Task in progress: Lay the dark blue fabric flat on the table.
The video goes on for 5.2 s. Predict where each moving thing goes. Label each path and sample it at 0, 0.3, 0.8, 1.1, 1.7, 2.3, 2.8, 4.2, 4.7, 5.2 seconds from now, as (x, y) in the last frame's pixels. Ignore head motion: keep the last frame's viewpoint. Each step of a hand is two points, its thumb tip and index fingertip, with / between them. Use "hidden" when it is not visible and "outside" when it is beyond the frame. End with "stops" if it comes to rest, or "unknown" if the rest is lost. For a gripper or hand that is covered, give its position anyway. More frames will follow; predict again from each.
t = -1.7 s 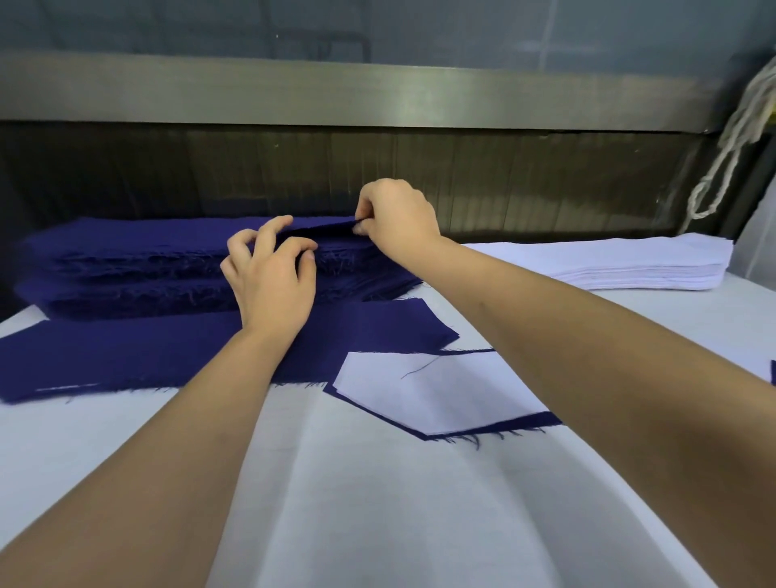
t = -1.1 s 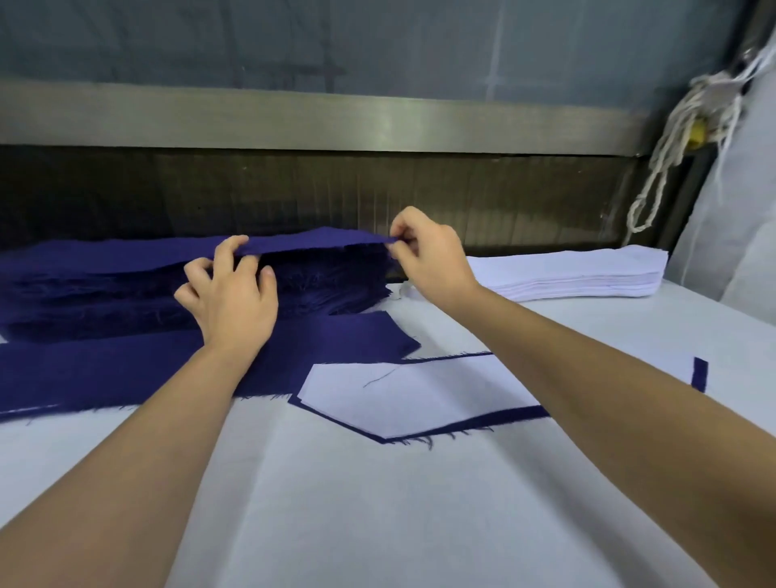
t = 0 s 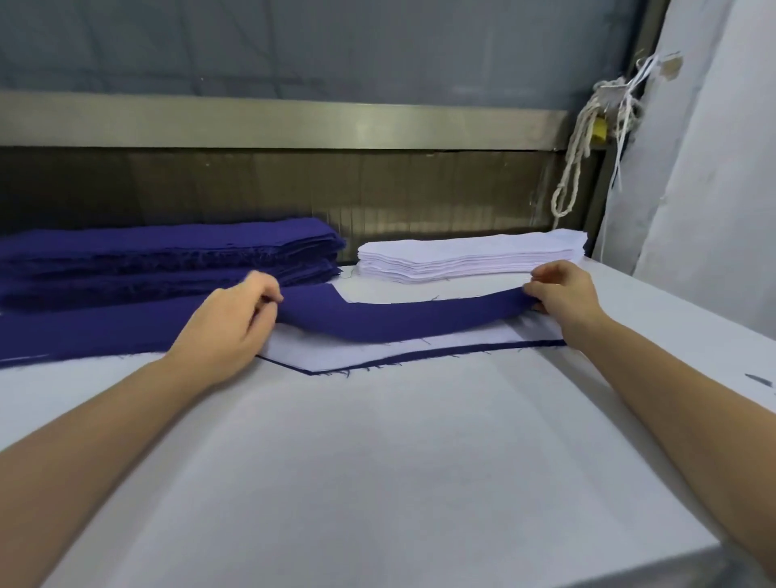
dark blue fabric piece: (394, 320) (393, 321) (386, 323) (394, 328) (406, 334) (410, 336) (410, 337) (402, 334) (400, 335) (395, 334)
left hand: (269, 296)/(278, 298) (267, 293)/(267, 275) (248, 289)/(262, 310) (259, 310)/(254, 304) (274, 319)/(276, 322) (278, 335)/(279, 335) (278, 343)/(291, 317) (265, 339)/(264, 292) (254, 323)/(270, 304) (254, 317)/(261, 302)
right hand: (525, 285)/(530, 274) (528, 290)/(540, 278) (524, 292)/(517, 287) (554, 298)/(539, 281) (566, 300)/(552, 291) (572, 310)/(556, 301) (566, 311)/(565, 306) (567, 312)/(549, 277) (557, 307)/(549, 281) (568, 308)/(537, 304)

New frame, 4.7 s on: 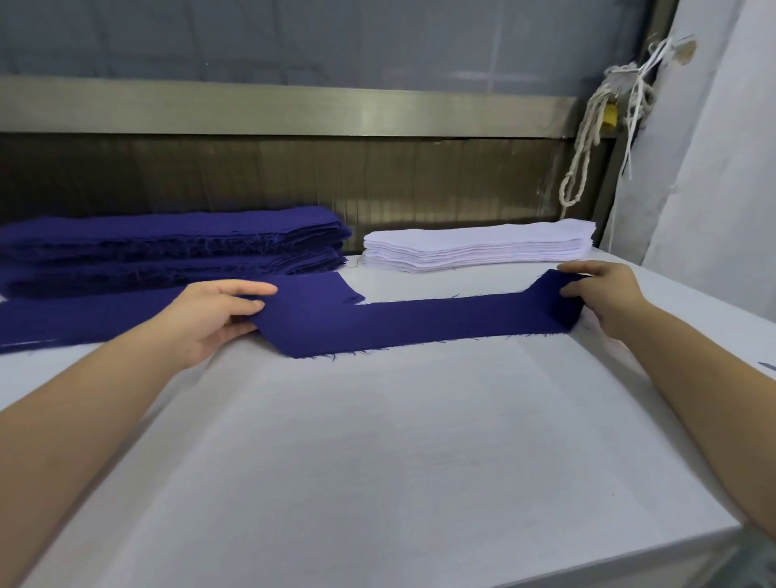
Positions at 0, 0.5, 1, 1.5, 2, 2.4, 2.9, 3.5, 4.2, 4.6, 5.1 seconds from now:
dark blue fabric piece: (406, 323) (399, 321) (297, 283) (158, 296) stops
dark blue fabric piece: hidden hidden hidden (175, 223) (175, 223) (175, 223) (193, 223) (192, 215) (210, 218) (247, 231) (382, 296)
left hand: (260, 308)/(277, 290) (260, 303)/(267, 288) (136, 277)/(147, 259) outside outside/(22, 296) (99, 237)/(92, 228) (183, 224)/(179, 212) (175, 215)/(180, 214) (189, 225)/(203, 214) (212, 242)/(218, 237) (282, 301)/(276, 295)
right hand: (565, 295)/(557, 269) (576, 296)/(545, 292) (476, 264)/(463, 253) (354, 272)/(338, 264) (346, 263)/(334, 263) (283, 213)/(280, 203) (272, 219)/(272, 220) (275, 214)/(271, 213) (315, 214)/(311, 214) (395, 250)/(390, 249) (496, 258)/(506, 286)

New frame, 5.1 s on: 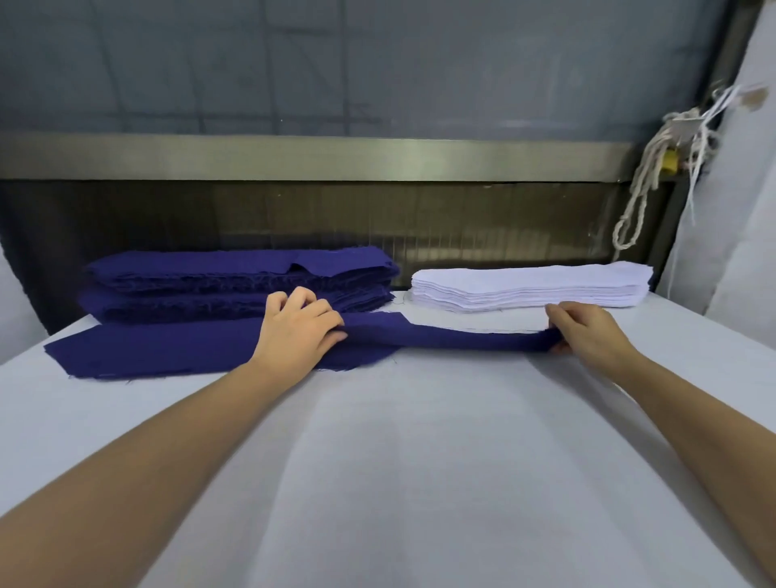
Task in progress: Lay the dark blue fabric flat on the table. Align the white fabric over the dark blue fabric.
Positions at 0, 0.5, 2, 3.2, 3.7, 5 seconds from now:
dark blue fabric piece: (430, 338) (454, 349) (464, 371) (489, 370) (484, 381) (484, 381)
left hand: (336, 340)/(332, 334) (362, 353)/(360, 355) (372, 370)/(370, 336) (400, 356)/(397, 346) (414, 302)/(414, 302) (454, 245)/(458, 260)
right hand: (548, 307)/(559, 336) (551, 337)/(545, 330) (542, 344)/(571, 342) (487, 299)/(482, 287) (484, 288)/(474, 287) (468, 267)/(464, 269)

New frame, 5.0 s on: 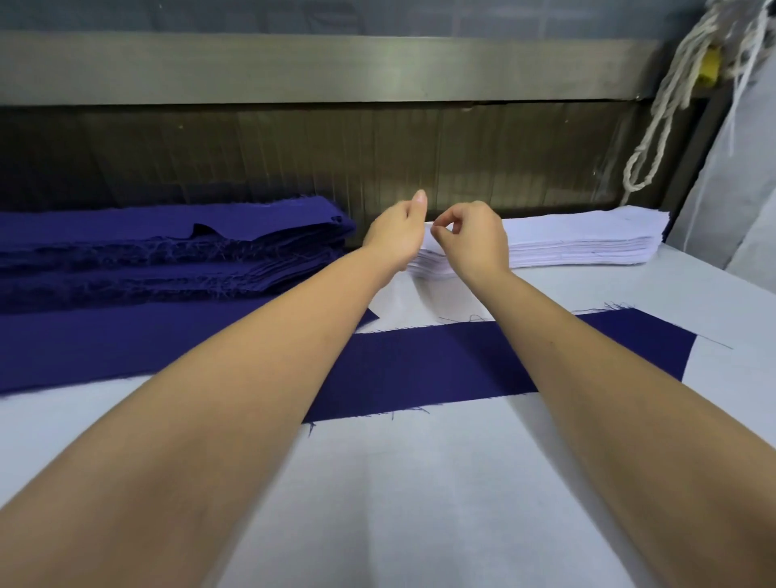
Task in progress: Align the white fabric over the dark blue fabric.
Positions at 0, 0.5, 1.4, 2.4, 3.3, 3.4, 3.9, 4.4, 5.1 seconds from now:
white fabric piece: (527, 228) (490, 227) (431, 272) (433, 355) (440, 359) (441, 359) (444, 357) stops
left hand: (420, 190)/(427, 212) (381, 197)/(390, 219) (298, 298)/(307, 275) (273, 346)/(286, 331) (278, 363)/(288, 350) (279, 363)/(291, 348) (277, 368)/(298, 347) (281, 368)/(301, 345) (277, 368)/(295, 348)
right hand: (440, 220)/(435, 223) (500, 231)/(495, 215) (545, 272)/(536, 243) (597, 316)/(578, 300) (627, 327)/(609, 323) (631, 323)/(609, 319) (650, 322)/(612, 309) (651, 320)/(613, 308) (657, 324)/(625, 309)

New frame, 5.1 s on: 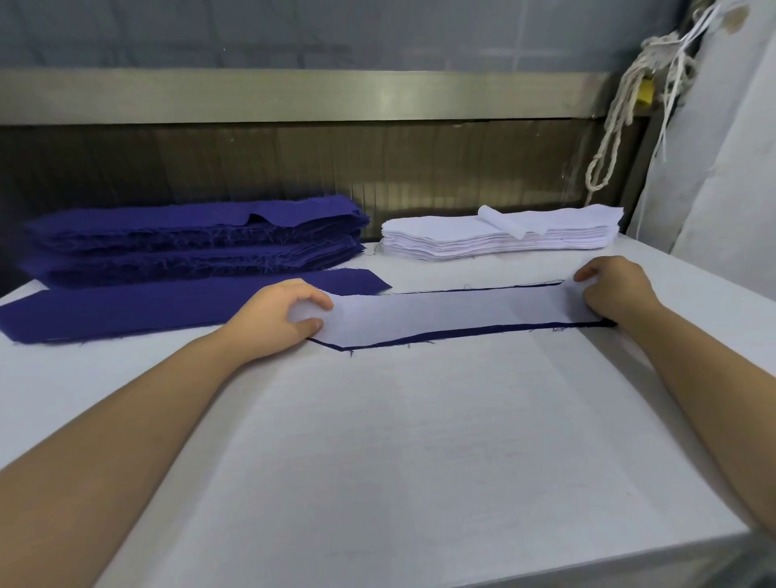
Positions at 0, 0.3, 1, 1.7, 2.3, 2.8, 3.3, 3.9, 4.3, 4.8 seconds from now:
white fabric piece: (495, 222) (495, 222) (495, 222) (459, 226) (468, 218) (475, 215) (463, 214) (399, 233) (401, 227) (398, 233)
left hand: (319, 319)/(332, 304) (316, 311)/(325, 306) (298, 298)/(313, 297) (359, 257)/(371, 259) (355, 264)/(369, 263) (354, 264)/(367, 263) (358, 262)/(370, 259) (389, 231)/(379, 216) (384, 221)/(373, 212) (380, 222)/(377, 230)
right hand: (602, 285)/(581, 277) (597, 288)/(588, 291) (576, 284)/(569, 271) (469, 218)/(486, 213) (495, 219)/(486, 203) (503, 223)/(504, 208) (483, 208)/(476, 204) (407, 226)/(403, 222) (419, 251)/(403, 200) (416, 226)/(396, 206)

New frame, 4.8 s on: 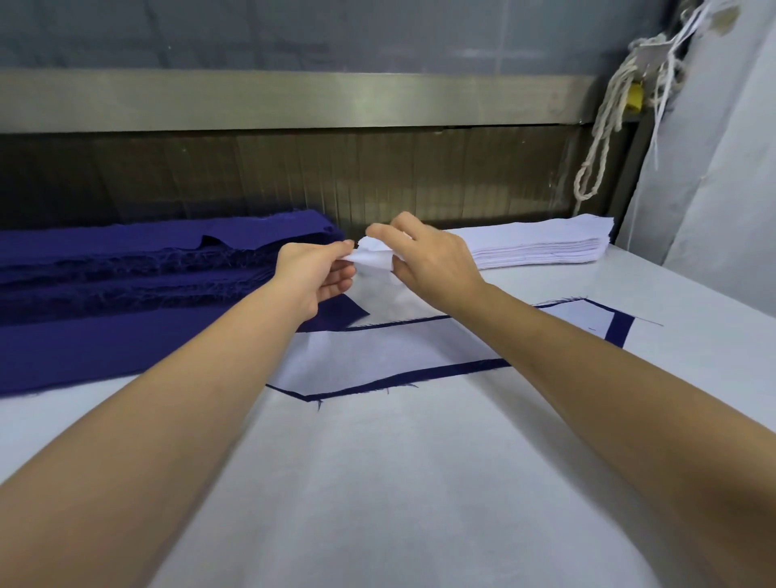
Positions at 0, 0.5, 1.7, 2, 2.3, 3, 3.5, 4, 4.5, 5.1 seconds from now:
white fabric piece: (375, 255) (378, 231) (397, 234) (402, 234) (415, 234) (440, 256) (426, 309) (429, 300) (414, 313) (422, 296)
left hand: (353, 242)/(350, 251) (364, 260)/(370, 241) (339, 202)/(334, 229) (350, 193)/(341, 221) (375, 214)/(364, 228) (339, 231)/(339, 243) (326, 302)/(325, 302) (296, 308)/(291, 307) (272, 316)/(275, 296) (258, 308)/(260, 290)
right hand: (394, 247)/(371, 225) (386, 219)/(379, 230) (464, 236)/(446, 222) (479, 234)/(472, 230) (504, 239)/(493, 228) (569, 243)/(549, 246) (567, 281)/(568, 257) (568, 266)/(587, 256) (562, 281)/(565, 264) (616, 252)/(609, 251)

